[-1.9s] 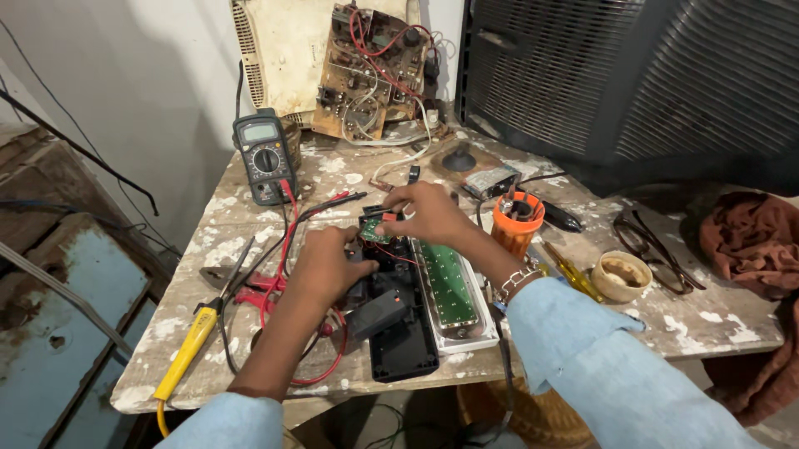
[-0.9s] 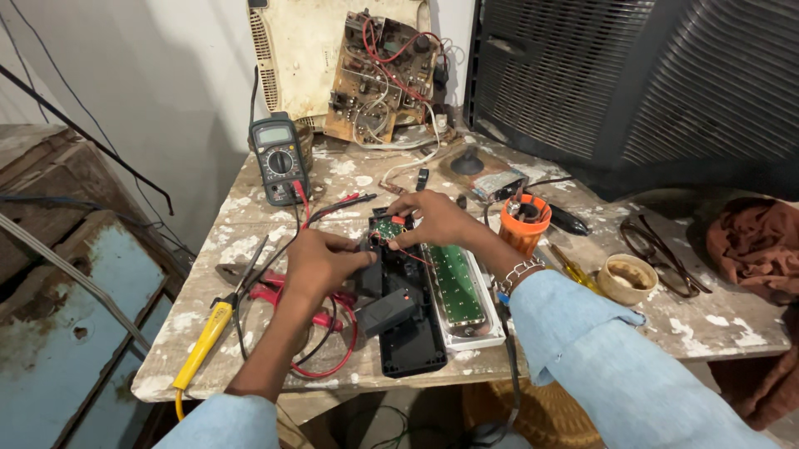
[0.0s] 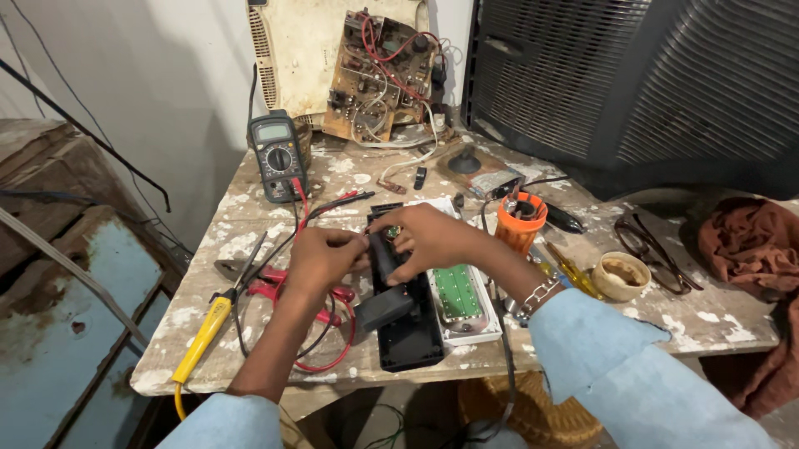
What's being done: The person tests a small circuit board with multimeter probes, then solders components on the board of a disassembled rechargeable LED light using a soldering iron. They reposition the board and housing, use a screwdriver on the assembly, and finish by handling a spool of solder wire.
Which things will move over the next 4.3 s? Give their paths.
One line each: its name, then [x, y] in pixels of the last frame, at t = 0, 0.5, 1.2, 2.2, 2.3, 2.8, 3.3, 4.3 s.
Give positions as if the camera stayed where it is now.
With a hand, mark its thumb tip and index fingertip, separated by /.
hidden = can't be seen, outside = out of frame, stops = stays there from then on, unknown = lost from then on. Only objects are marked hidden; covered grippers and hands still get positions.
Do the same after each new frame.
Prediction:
black rectangular battery: [385, 256] [392, 247] [394, 243] [397, 257] [396, 257] [395, 263] stops
black rectangular battery: [382, 309] [387, 307] [386, 305] [392, 302] [393, 303] [393, 308] [412, 317] [413, 327]
left hand: [365, 242]/[365, 245] [376, 281]/[373, 261] [388, 278]/[372, 237] [399, 322]/[376, 277] [399, 332]/[377, 275] [406, 326]/[383, 308] [426, 336]/[401, 312] [422, 371]/[405, 311]
right hand: [396, 284]/[374, 231] [416, 271]/[380, 225] [411, 260]/[392, 223] [415, 284]/[400, 234] [416, 284]/[401, 234] [420, 286]/[400, 235] [412, 296]/[396, 237] [408, 297]/[396, 240]

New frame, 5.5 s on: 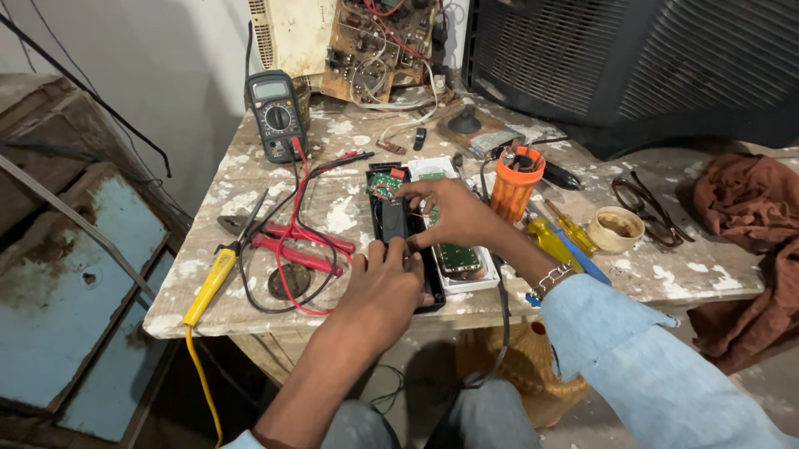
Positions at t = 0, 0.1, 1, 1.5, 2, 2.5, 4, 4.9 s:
black rectangular battery: [393, 220] [393, 220] [400, 226] [400, 221] [394, 223] [391, 221] [399, 231] [403, 234]
left hand: [426, 302]/[410, 264] [425, 303]/[411, 265] [408, 259]/[393, 199] [401, 253]/[407, 191] [395, 249]/[397, 186] [390, 245]/[389, 190] [386, 231]/[395, 197] [389, 235]/[391, 219]
right hand: [413, 244]/[398, 196] [412, 245]/[399, 194] [415, 250]/[406, 196] [413, 248]/[408, 194] [416, 227]/[412, 200] [423, 204]/[427, 205] [417, 209]/[421, 200] [403, 236]/[399, 207]

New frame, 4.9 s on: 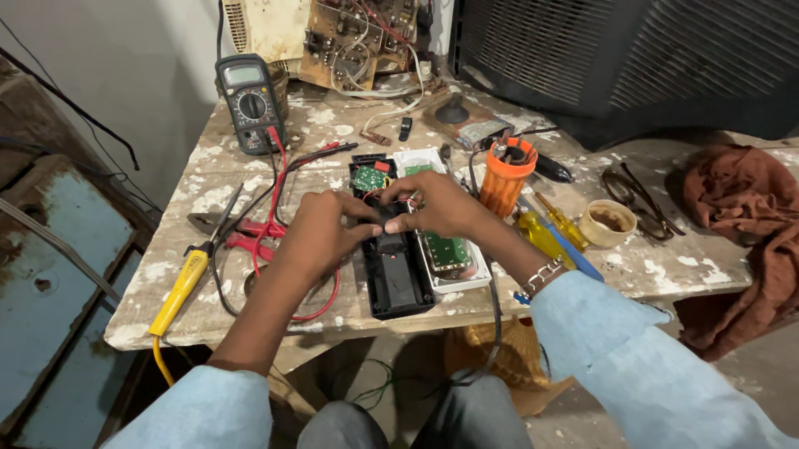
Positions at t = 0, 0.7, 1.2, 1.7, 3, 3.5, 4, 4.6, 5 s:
small green circuit board: [370, 178] [370, 178] [370, 178] [370, 177] [374, 170] [373, 166] [377, 160] stops
left hand: [375, 233]/[376, 215] [379, 248]/[378, 224] [377, 246]/[380, 232] [361, 199]/[350, 173] [355, 181]/[356, 158] [354, 178]/[358, 158] [364, 167]/[366, 147] [358, 162]/[364, 145] [367, 187]/[364, 170]
right hand: [390, 234]/[385, 202] [393, 242]/[391, 208] [393, 243]/[387, 213] [391, 192]/[391, 164] [400, 174]/[377, 151] [392, 171]/[381, 140] [396, 166]/[385, 142] [377, 178]/[370, 145] [381, 176]/[376, 147]

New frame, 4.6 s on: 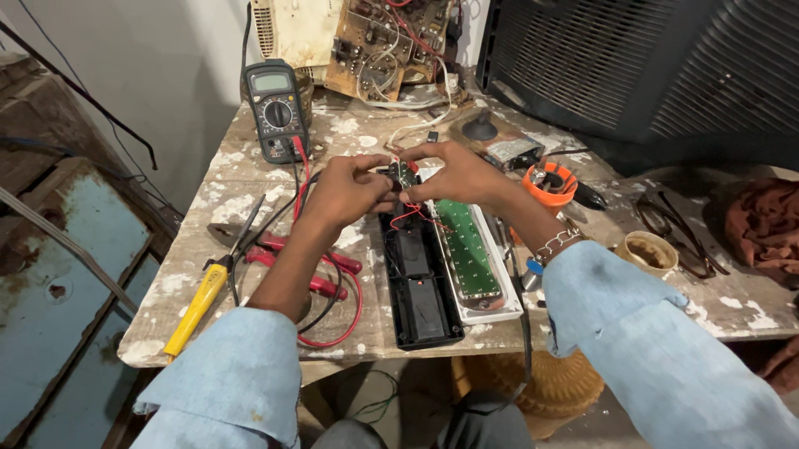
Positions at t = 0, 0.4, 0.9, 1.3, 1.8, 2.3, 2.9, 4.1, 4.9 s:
small green circuit board: [404, 175] [404, 174] [405, 182] [404, 186] [402, 191] [399, 193] stops
left hand: [386, 182]/[391, 163] [394, 208]/[391, 189] [396, 225]/[396, 209] [371, 202]/[372, 191] [373, 210]/[376, 199] [372, 214]/[375, 203] [377, 218]/[375, 204] [373, 222]/[375, 210] [384, 212]/[382, 201]
right hand: [406, 200]/[399, 164] [410, 197]/[404, 166] [411, 207]/[399, 170] [415, 210]/[398, 172] [408, 218]/[395, 175] [405, 219]/[393, 179] [411, 214]/[398, 181] [407, 221]/[392, 185] [408, 220]/[390, 190]

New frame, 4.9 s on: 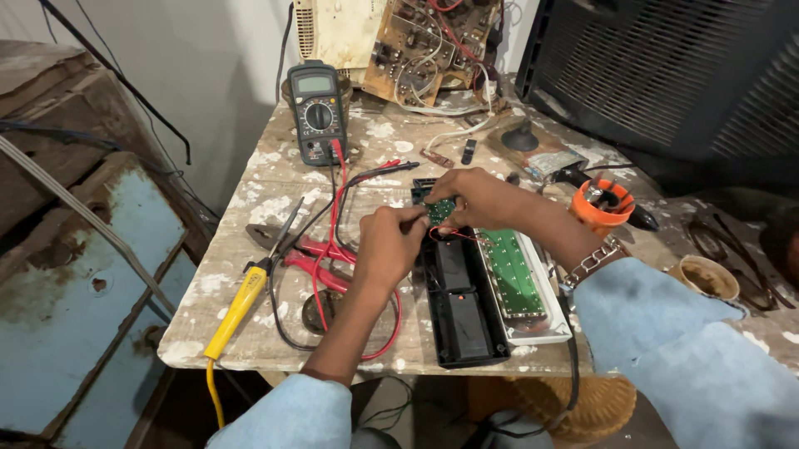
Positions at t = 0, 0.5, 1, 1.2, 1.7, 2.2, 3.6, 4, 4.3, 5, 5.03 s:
left hand: [424, 223]/[421, 211] [425, 226]/[424, 215] [428, 227]/[425, 217] [430, 229]/[429, 216] [435, 223]/[440, 200] [428, 212]/[423, 197] [428, 219]/[431, 200] [421, 216]/[427, 199] [415, 215]/[420, 200] [420, 221]/[426, 199] [421, 221]/[427, 200]
right hand: [446, 232]/[428, 199] [457, 208]/[449, 193] [459, 219]/[451, 205] [459, 219]/[452, 205] [465, 219]/[458, 200] [474, 211]/[463, 199] [449, 204]/[442, 188] [458, 196]/[438, 186] [459, 205]/[440, 187] stops

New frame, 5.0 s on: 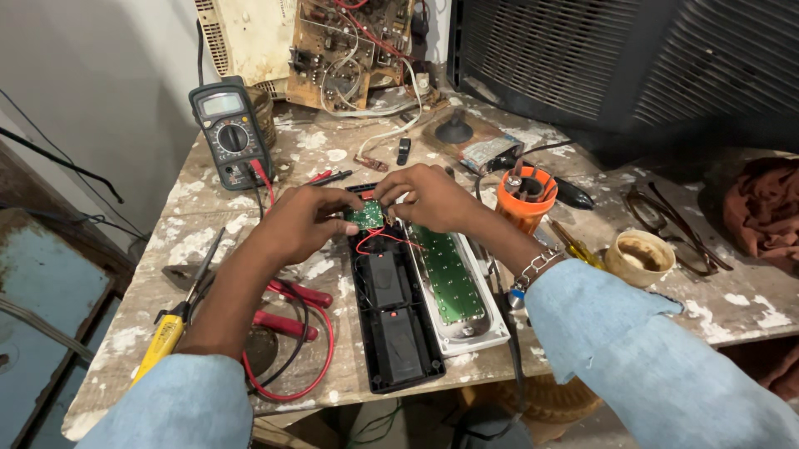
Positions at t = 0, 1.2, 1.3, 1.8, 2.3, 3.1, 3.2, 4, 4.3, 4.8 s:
small green circuit board: [367, 213] [367, 223] [365, 223] [363, 222] [364, 226] [362, 225] [364, 228] [366, 226] [369, 232] [381, 251]
left hand: [354, 233]/[360, 209] [355, 239]/[365, 214] [354, 240]/[364, 211] [346, 211]/[347, 205] [346, 223]/[339, 233] [345, 222]/[344, 215] [345, 222]/[351, 213] [350, 242]/[357, 226] [349, 242]/[349, 220] [419, 251]/[420, 220]
right hand: [396, 212]/[376, 195] [385, 221]/[370, 202] [381, 225]/[366, 203] [383, 229]/[370, 211] [383, 230]/[369, 214] [384, 232]/[372, 218] [382, 232]/[371, 217] [383, 224]/[375, 216] [391, 227]/[371, 206] [438, 248]/[422, 223]

